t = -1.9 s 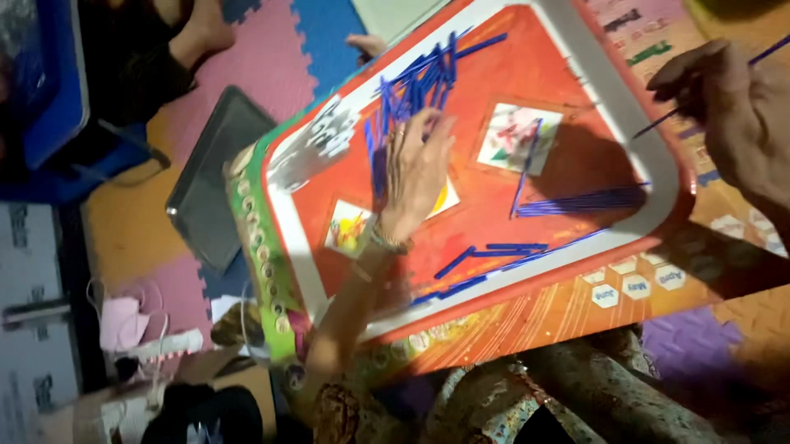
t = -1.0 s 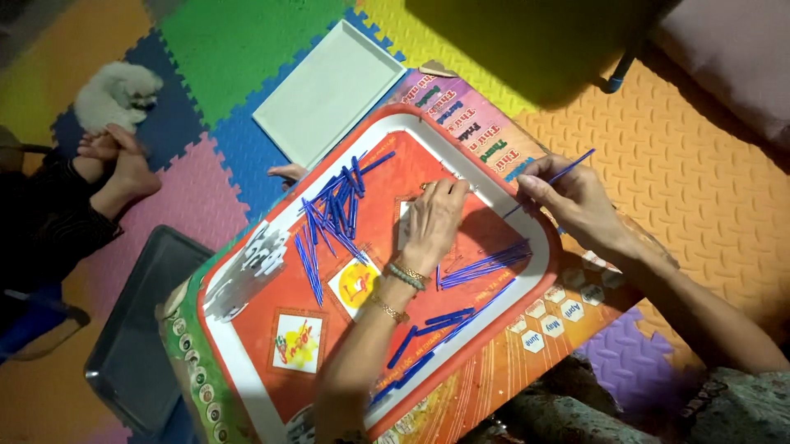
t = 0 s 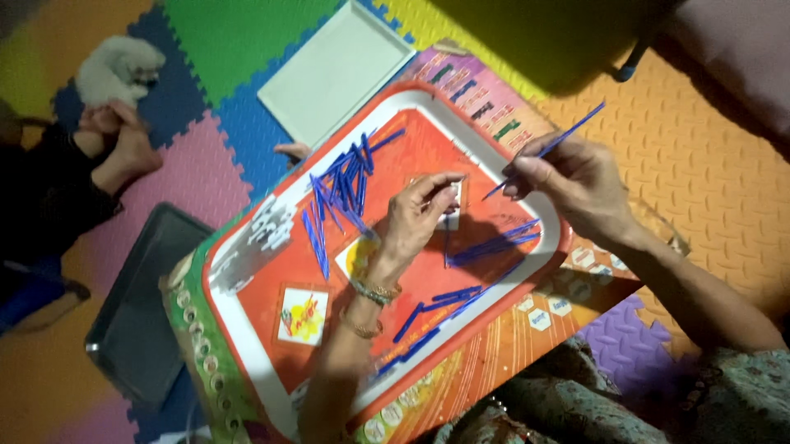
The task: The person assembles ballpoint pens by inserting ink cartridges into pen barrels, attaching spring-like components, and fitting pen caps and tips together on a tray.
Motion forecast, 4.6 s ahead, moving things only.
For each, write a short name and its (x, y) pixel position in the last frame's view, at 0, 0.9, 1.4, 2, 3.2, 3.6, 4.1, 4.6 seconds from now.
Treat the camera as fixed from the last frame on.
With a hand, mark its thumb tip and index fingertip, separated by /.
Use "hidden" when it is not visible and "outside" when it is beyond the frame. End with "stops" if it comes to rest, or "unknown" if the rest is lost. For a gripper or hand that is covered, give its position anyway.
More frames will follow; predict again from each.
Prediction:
blue ink cartridge: (544, 149) (508, 151) (492, 165) (487, 161) (432, 205) (412, 217) (350, 190) hidden
clear pen barrel with white clip: hidden hidden hidden (255, 256) (338, 218) (352, 220) (337, 233) (331, 231)
small metal spring: (463, 178) (456, 192) (448, 206) (447, 202) (366, 228) hidden hidden hidden
left hand: (452, 189)/(459, 175) (449, 206)/(455, 181) (325, 218)/(321, 204) (279, 251)/(265, 239) (300, 220)/(294, 205) (319, 223)/(315, 218) (347, 239)/(328, 218) (339, 233)/(336, 208)
right hand: (518, 161)/(515, 158) (473, 168)/(476, 171) (462, 179)/(463, 188) (464, 176)/(462, 183) (397, 223)/(398, 210) (379, 230)/(379, 217) (331, 220)/(329, 207) (350, 135)/(365, 136)

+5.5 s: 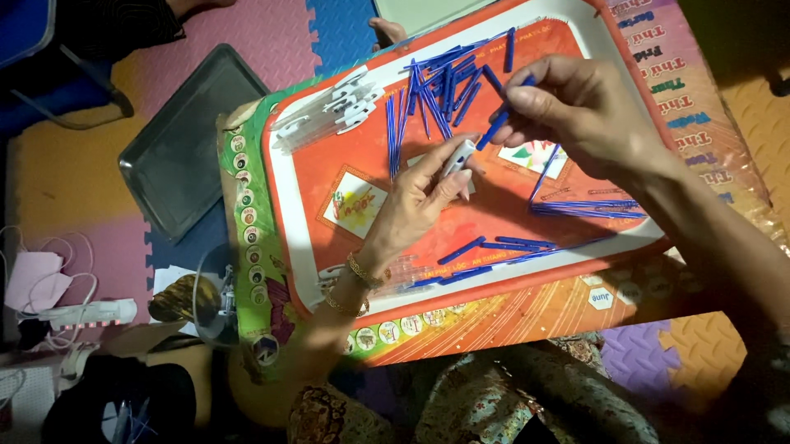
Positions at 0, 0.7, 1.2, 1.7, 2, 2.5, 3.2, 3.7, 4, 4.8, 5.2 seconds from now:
clear pen barrel with white clip: (453, 165) (453, 175) (460, 176) (456, 174) (425, 173) (131, 289) hidden hidden hidden hidden hidden
short blue pen plunger: (506, 113) (502, 134) (502, 140) (471, 155) (443, 147) (99, 271) hidden hidden hidden hidden hidden
blue ink cartridge: hidden hidden hidden hidden hidden hidden hidden hidden (426, 78) (648, 77) (738, 96)
left hand: (465, 177)/(471, 133) (467, 184)/(477, 143) (470, 189)/(479, 151) (469, 186)/(484, 167) (424, 182)/(444, 160) (137, 284)/(136, 275) (278, 225)/(288, 219) (405, 254)/(397, 250) (395, 229)/(385, 228) (552, 139)/(561, 121) (619, 122)/(626, 106)
right hand: (512, 93)/(504, 98) (502, 132)/(492, 124) (486, 154)/(489, 138) (479, 162)/(470, 147) (497, 147)/(485, 121) (527, 147)/(519, 139) (460, 164)/(450, 152) (428, 134)/(419, 125) (423, 111)/(429, 98) (632, 89)/(632, 110) (714, 107)/(707, 118)

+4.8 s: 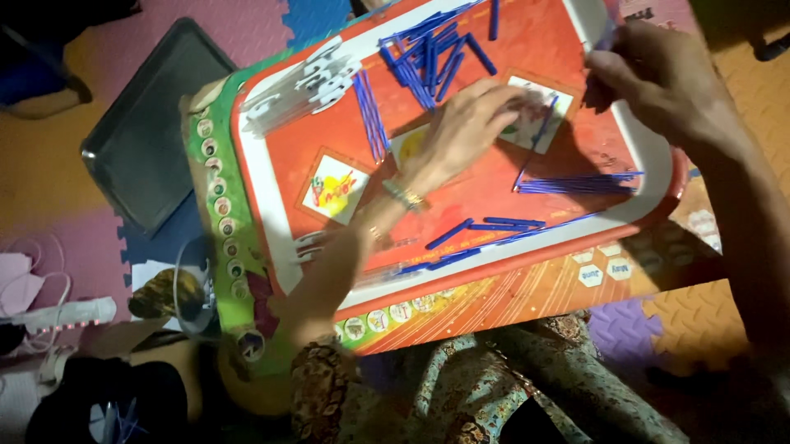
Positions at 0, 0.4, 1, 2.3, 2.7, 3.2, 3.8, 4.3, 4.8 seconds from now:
blue ink cartridge: (605, 43) (696, 60) (702, 65) (595, 103) (543, 153) (519, 195) (487, 110) hidden hidden
clear pen barrel with white clip: hidden hidden hidden (345, 235) (303, 164) (383, 154) (404, 167) (413, 157) (424, 157)
short blue pen plunger: (480, 54) (480, 54) (480, 54) (480, 54) (480, 54) (480, 54) (480, 54) (479, 43) (492, 80)
small metal spring: hidden hidden (586, 98) (518, 131) (466, 171) (448, 177) hidden hidden hidden
left hand: (514, 112)/(523, 93) (584, 93)/(590, 75) (567, 108)/(581, 89) (357, 244)/(347, 237) (311, 166)/(309, 166) (358, 147)/(364, 141) (434, 177)/(405, 130) (428, 156)/(418, 110) (435, 163)/(438, 122)
right hand: (589, 56)/(590, 79) (672, 73)/(666, 85) (652, 75)/(668, 69) (552, 116)/(552, 122) (496, 168)/(498, 163) (471, 184)/(467, 181) (429, 153)/(425, 133) (467, 39)/(504, 46) (477, 105)/(483, 88)

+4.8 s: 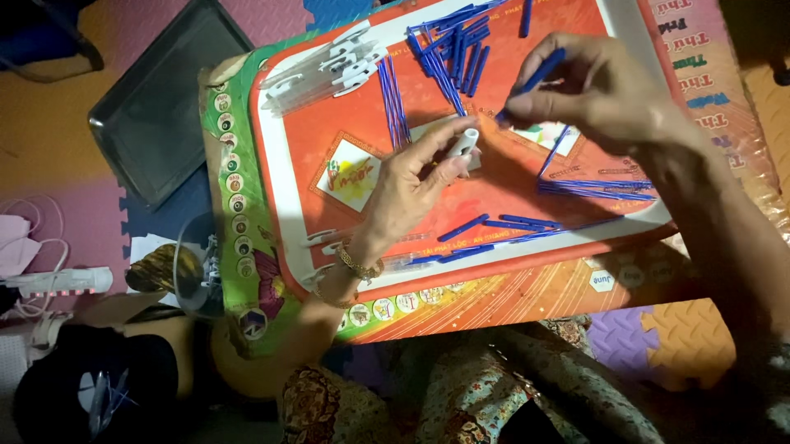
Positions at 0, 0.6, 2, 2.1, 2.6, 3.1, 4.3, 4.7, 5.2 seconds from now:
clear pen barrel with white clip: (454, 155) (454, 171) (453, 177) (455, 176) (450, 170) (415, 181) hidden hidden hidden
short blue pen plunger: (532, 84) (515, 120) (505, 143) (505, 145) (476, 146) (451, 125) hidden hidden hidden
left hand: (465, 162)/(472, 121) (468, 184)/(477, 139) (455, 176)/(482, 160) (459, 175)/(487, 158) (452, 166)/(473, 167) (425, 166)/(455, 144) (172, 243)/(134, 244) (305, 126)/(307, 98) (460, 98)/(470, 72)
right hand: (514, 108)/(521, 91) (500, 142)/(499, 136) (502, 149)/(501, 134) (497, 155)/(500, 141) (487, 159)/(470, 129) (473, 150)/(462, 99) (483, 96)/(480, 93) (495, 99)/(519, 113) (476, 113)/(477, 111)

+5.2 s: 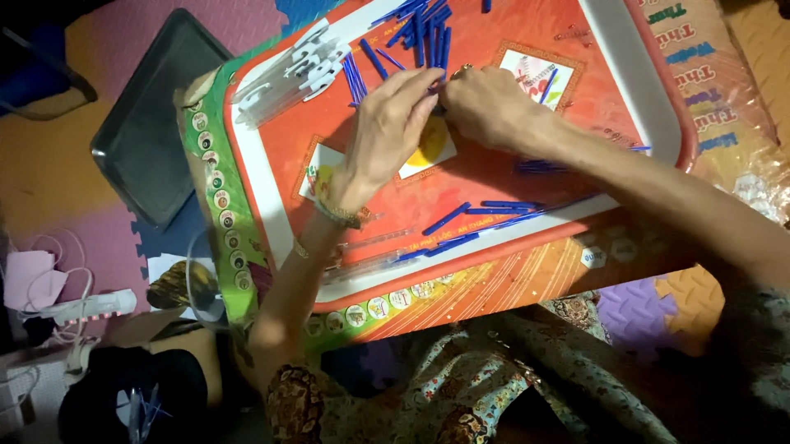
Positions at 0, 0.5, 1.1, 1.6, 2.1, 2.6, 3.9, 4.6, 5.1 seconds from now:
blue ink cartridge: (442, 80) (551, 18) (616, 32) (674, 37) (673, 55) (642, 69) (614, 68) (585, 71) (528, 67)
clear pen barrel with white clip: hidden hidden hidden hidden hidden hidden (319, 118) (442, 138) (455, 136)
small metal spring: hidden hidden hidden hidden (562, 116) (563, 111) (530, 106) (498, 105) hidden
left hand: (432, 97)/(438, 69) (483, 100)/(488, 75) (493, 93)/(496, 59) (552, 137)/(550, 125) (555, 129)/(563, 106) (551, 130)/(558, 103) (341, 115)/(334, 103) (456, 144)/(476, 100) (448, 146)/(464, 109)
right hand: (457, 106)/(457, 104) (556, 44)/(560, 35) (583, 60)/(596, 63) (639, 58)/(649, 65) (628, 76)/(649, 68) (582, 98)/(589, 89) (564, 86)/(567, 82) (526, 96)/(535, 83) (495, 122)/(486, 82)

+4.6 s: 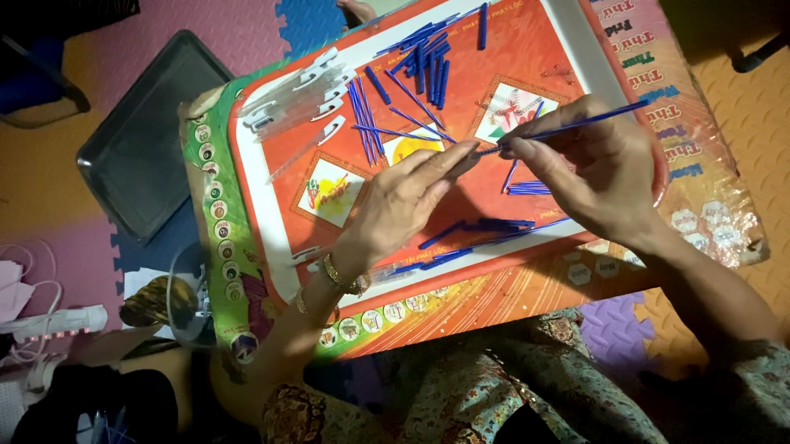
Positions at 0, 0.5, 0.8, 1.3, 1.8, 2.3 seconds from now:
blue ink cartridge: (564, 127) (514, 119) hidden hidden hidden hidden
short blue pen plunger: hidden hidden hidden (458, 112) (470, 145) (473, 156)
left hand: (446, 182)/(467, 144) (439, 183)/(455, 151) (435, 183)/(448, 138) (419, 187)/(433, 146) (445, 181)/(445, 142) (446, 184)/(440, 149)
right hand: (513, 145)/(520, 134) (484, 166)/(477, 129) (458, 95)/(449, 84) (464, 110)/(464, 101) (460, 160)/(463, 131) (472, 159)/(473, 144)

